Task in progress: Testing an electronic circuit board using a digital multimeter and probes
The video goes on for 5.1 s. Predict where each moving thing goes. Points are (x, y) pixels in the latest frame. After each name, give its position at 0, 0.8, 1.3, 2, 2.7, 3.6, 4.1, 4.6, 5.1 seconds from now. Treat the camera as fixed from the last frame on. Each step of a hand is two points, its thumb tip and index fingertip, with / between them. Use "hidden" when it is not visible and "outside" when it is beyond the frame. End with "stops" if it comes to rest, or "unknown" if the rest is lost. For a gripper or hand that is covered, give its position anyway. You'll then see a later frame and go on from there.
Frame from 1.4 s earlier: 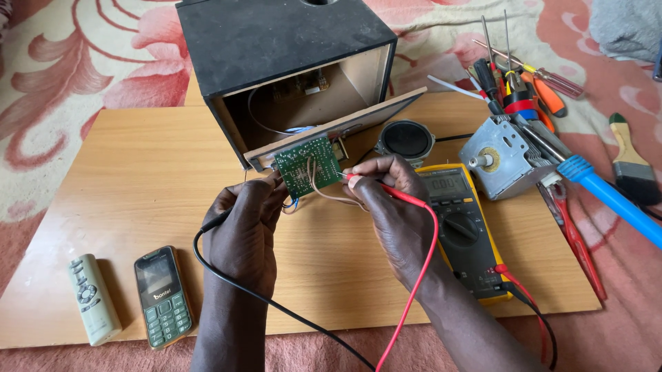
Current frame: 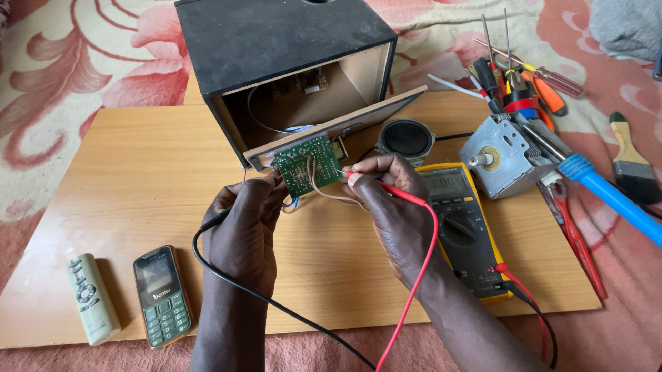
red multimeter probe: (385, 187) (385, 186) (384, 185) (384, 185) (382, 183) (383, 183) (380, 182) (383, 183) (381, 174)
right hand: (352, 178)/(358, 170) (351, 177)/(357, 171) (351, 176)/(356, 169) (350, 175)/(356, 169) (350, 174)/(356, 166) (351, 173)/(357, 167) (349, 173)/(355, 166) (348, 173)/(355, 166) (352, 165)/(358, 154)

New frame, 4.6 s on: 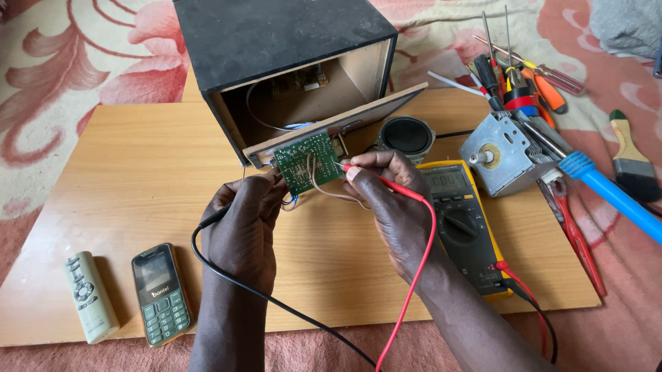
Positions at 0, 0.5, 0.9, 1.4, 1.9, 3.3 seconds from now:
red multimeter probe: (383, 181) (381, 172) (378, 161) (371, 181) (365, 181) (372, 184)
right hand: (348, 170)/(355, 163) (352, 162)/(358, 151) (359, 159)/(360, 141) (343, 175)/(342, 161) (337, 173)/(337, 158) (345, 177)/(345, 170)

